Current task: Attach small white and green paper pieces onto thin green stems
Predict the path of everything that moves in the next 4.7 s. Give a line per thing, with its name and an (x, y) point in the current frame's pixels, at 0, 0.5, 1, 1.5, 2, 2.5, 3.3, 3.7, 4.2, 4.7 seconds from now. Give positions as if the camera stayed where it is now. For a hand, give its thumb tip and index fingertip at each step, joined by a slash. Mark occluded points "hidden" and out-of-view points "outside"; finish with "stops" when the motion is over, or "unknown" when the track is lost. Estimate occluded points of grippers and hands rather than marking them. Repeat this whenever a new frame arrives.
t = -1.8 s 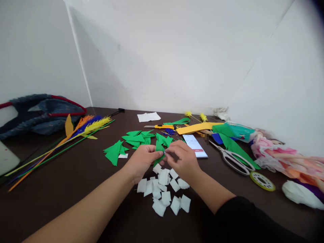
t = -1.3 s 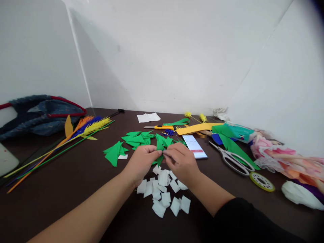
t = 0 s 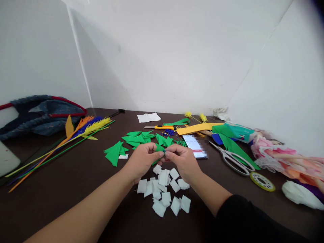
green crepe paper piece: (161, 151) (162, 152) (163, 152) (163, 153) (163, 154) (164, 149) (160, 155) stops
left hand: (165, 152)/(161, 157) (162, 155)/(155, 162) (163, 156)/(156, 164) (167, 157)/(159, 165) (162, 150)/(159, 161) (167, 158)/(173, 154) (160, 152)/(160, 155) (163, 152)/(164, 158) (162, 157)/(161, 159) (162, 158)/(160, 159)

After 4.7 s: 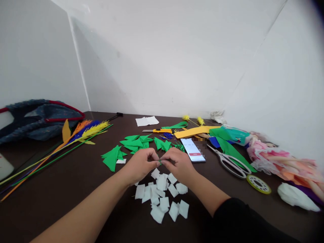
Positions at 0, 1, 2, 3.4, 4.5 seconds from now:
right hand: (163, 160)/(161, 162) (164, 161)/(162, 163) (164, 163)/(162, 166) (164, 154)/(162, 156) (165, 156)/(171, 159)

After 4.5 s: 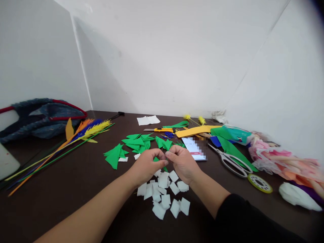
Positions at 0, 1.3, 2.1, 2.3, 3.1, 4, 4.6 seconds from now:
green crepe paper piece: (165, 163) (165, 156) (164, 160) (164, 160) (166, 155) (165, 165) (165, 165)
right hand: (166, 154)/(173, 157) (170, 146)/(171, 154) (166, 154)/(172, 156) (166, 152)/(174, 156) (168, 153)/(168, 156) (167, 154)/(168, 158) (165, 152)/(170, 157)

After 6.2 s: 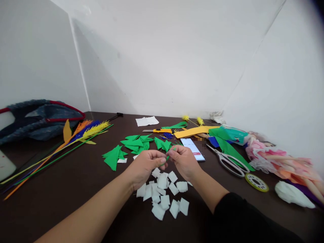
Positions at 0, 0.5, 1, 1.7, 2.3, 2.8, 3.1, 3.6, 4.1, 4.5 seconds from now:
green crepe paper piece: (167, 159) (167, 159) (168, 160) (168, 160) (168, 158) (167, 157) (168, 158) (167, 160) (159, 159) (162, 161)
left hand: (167, 159)/(167, 161) (167, 164)/(165, 170) (167, 164)/(165, 170) (167, 164)/(166, 171) (169, 162)/(167, 162) (167, 160)/(166, 165) (168, 161)/(166, 167) (165, 164)/(163, 168) (156, 163)/(155, 165) (158, 164)/(158, 166)
right hand: (169, 153)/(171, 156) (166, 153)/(171, 158) (165, 152)/(172, 157) (166, 150)/(176, 157) (166, 148)/(175, 157) (167, 150)/(172, 156) (168, 150)/(171, 156) (165, 152)/(170, 159) (162, 153)/(162, 158) (165, 152)/(169, 159)

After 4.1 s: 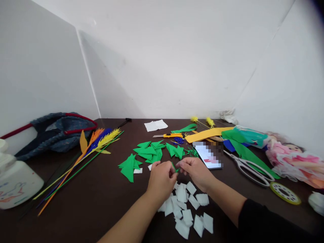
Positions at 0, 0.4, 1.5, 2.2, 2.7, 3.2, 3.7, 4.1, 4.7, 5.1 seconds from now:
green crepe paper piece: (177, 170) (181, 172) (184, 172) (187, 172) (186, 172) (182, 174) (185, 178) (188, 174) (184, 171) (187, 174)
left hand: (174, 174)/(174, 176) (176, 176)/(176, 178) (186, 176)/(181, 178) (189, 177)/(184, 180) (187, 179)/(182, 182) (185, 181)/(177, 179) (186, 171)/(191, 184) (186, 169)/(189, 177) (188, 174)/(183, 176) (186, 170)/(186, 182)
right hand: (179, 164)/(180, 169) (183, 163)/(187, 171) (188, 162)/(184, 165) (189, 160)/(191, 168) (184, 163)/(192, 167) (180, 164)/(189, 170) (185, 169)/(192, 173) (187, 168)/(193, 172) (184, 165)/(187, 169) (184, 166)/(188, 171)

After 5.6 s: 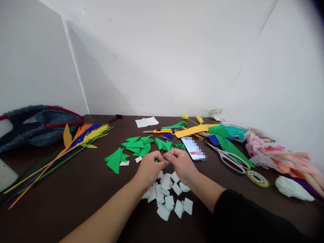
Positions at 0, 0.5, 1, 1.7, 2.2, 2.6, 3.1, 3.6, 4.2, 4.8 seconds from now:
right hand: (166, 155)/(168, 158) (171, 148)/(176, 157) (165, 156)/(165, 159) (165, 155)/(172, 164) (172, 153)/(166, 156) (174, 152)/(171, 152) (173, 157)/(168, 157) (174, 157)/(170, 160) (173, 159)/(171, 164) (171, 153)/(168, 152)

